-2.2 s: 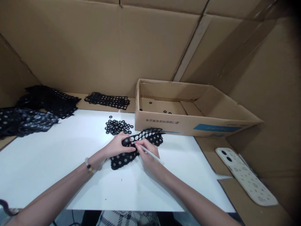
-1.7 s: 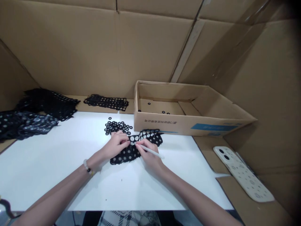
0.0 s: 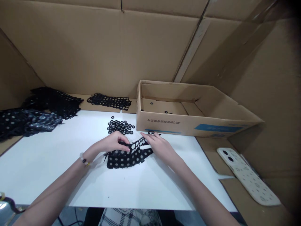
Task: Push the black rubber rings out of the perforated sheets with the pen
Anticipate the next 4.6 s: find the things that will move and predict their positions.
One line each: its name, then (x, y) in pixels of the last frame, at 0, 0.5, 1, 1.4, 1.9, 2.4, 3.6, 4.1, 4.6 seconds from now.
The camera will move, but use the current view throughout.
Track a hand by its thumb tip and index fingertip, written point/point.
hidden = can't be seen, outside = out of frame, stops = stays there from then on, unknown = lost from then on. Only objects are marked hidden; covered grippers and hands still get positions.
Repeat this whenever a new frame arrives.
white pen: (147, 147) (166, 145) (158, 146) (157, 151) (158, 150) (155, 151) (150, 151) (150, 151) (152, 149)
black perforated rubber sheet: (135, 153) (144, 160) (144, 156) (144, 156) (143, 155) (143, 154) (144, 151) stops
left hand: (131, 151)/(129, 151) (131, 150)/(130, 151) (134, 146)/(135, 147) (134, 148)/(133, 151) (134, 146)/(133, 146) (134, 146)/(133, 147) (135, 143)/(134, 144) (134, 142)/(133, 141) (118, 125)/(116, 132)
right hand: (153, 142)/(142, 135) (161, 146)/(161, 148) (147, 142)/(141, 142) (145, 145)/(140, 147) (146, 145)/(144, 145) (145, 148)/(142, 149) (139, 145)/(135, 142) (139, 143)/(135, 140) (141, 143)/(137, 143)

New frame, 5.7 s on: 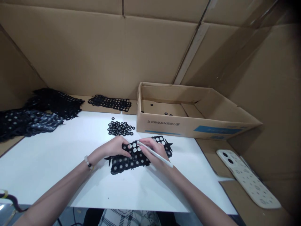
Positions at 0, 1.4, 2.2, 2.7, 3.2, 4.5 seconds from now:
white pen: (155, 154) (149, 153) (152, 154) (153, 152) (153, 153) (154, 146)
black perforated rubber sheet: (140, 154) (142, 149) (142, 144) (142, 147) (142, 148) (138, 148)
left hand: (131, 157)/(128, 153) (134, 147)/(130, 149) (131, 140)/(130, 135) (122, 128)/(120, 135) (117, 124)/(114, 127) (127, 147)/(124, 147)
right hand: (141, 146)/(138, 143) (138, 147)/(135, 150) (140, 145)/(138, 147) (140, 144)/(139, 146) (140, 146)/(138, 148) (150, 145)/(147, 143)

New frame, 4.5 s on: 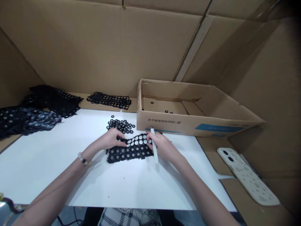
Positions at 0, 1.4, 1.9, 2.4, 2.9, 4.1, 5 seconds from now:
white pen: (154, 146) (155, 149) (154, 152) (152, 153) (152, 152) (151, 152) (158, 152)
black perforated rubber sheet: (138, 148) (147, 155) (147, 155) (147, 154) (148, 154) (148, 154) (144, 149)
left hand: (127, 146)/(123, 146) (134, 145)/(132, 144) (133, 144)/(133, 144) (134, 145)/(132, 146) (137, 145)/(136, 147) (117, 124)/(112, 126) (130, 145)/(129, 136)
right hand: (149, 144)/(147, 143) (141, 144)/(138, 143) (141, 146)/(138, 145) (139, 146)/(136, 146) (140, 142)/(138, 143) (140, 144)/(139, 146) (145, 143)/(140, 144)

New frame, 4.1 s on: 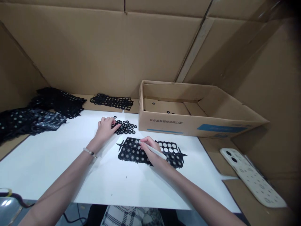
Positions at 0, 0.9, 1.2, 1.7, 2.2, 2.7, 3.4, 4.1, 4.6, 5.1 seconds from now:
white pen: (153, 151) (160, 151) (157, 152) (155, 150) (155, 150) (155, 150) (153, 150) (155, 151) (158, 148) (157, 150)
black perforated rubber sheet: (150, 153) (147, 148) (146, 148) (146, 145) (146, 146) (145, 146) (147, 146) (148, 142) (150, 143) (150, 144)
left hand: (120, 124)/(115, 126) (133, 144)/(132, 135) (132, 146)/(129, 143) (134, 143)/(130, 142) (135, 143)/(131, 143) (135, 142)/(130, 143) (136, 142)/(132, 145) (132, 136)/(129, 128) (121, 123)/(121, 129) (126, 127)/(125, 123)

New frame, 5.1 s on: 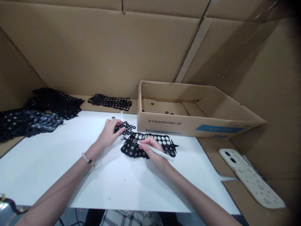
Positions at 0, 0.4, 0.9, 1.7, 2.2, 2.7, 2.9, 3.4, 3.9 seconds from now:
white pen: (156, 151) (159, 152) (159, 151) (159, 152) (158, 155) (156, 155) (155, 156) (163, 149) (161, 151)
left hand: (124, 128)/(123, 124) (131, 141)/(129, 141) (135, 139)/(129, 143) (134, 139)/(128, 144) (135, 139)/(133, 143) (135, 139)/(130, 145) (136, 139)/(133, 143) (133, 137)/(131, 140) (137, 141)/(137, 142)
right hand: (143, 144)/(142, 145) (143, 145)/(142, 146) (145, 143)/(143, 141) (145, 143)/(142, 143) (145, 143)/(141, 144) (144, 143)/(142, 144) (143, 142)/(142, 144) (146, 139)/(146, 141) (145, 141)/(145, 146)

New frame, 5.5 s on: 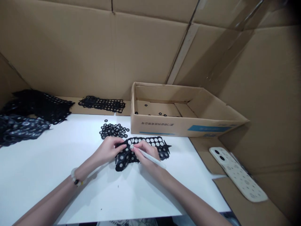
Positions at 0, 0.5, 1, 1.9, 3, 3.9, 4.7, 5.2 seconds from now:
white pen: (149, 157) (149, 158) (149, 156) (149, 153) (156, 150) (151, 155) (149, 155) (149, 155)
left hand: (127, 145)/(125, 151) (129, 146)/(127, 149) (131, 147)/(129, 145) (123, 138)/(123, 141) (127, 150)/(123, 151) (127, 146)/(125, 147) (131, 146)/(128, 149) (128, 146)/(127, 148)
right hand: (135, 148)/(135, 152) (136, 148)/(134, 151) (136, 145)/(134, 147) (135, 145)/(136, 150) (144, 141)/(140, 145) (136, 148)/(135, 149) (136, 145)/(134, 147) (134, 147)/(132, 147)

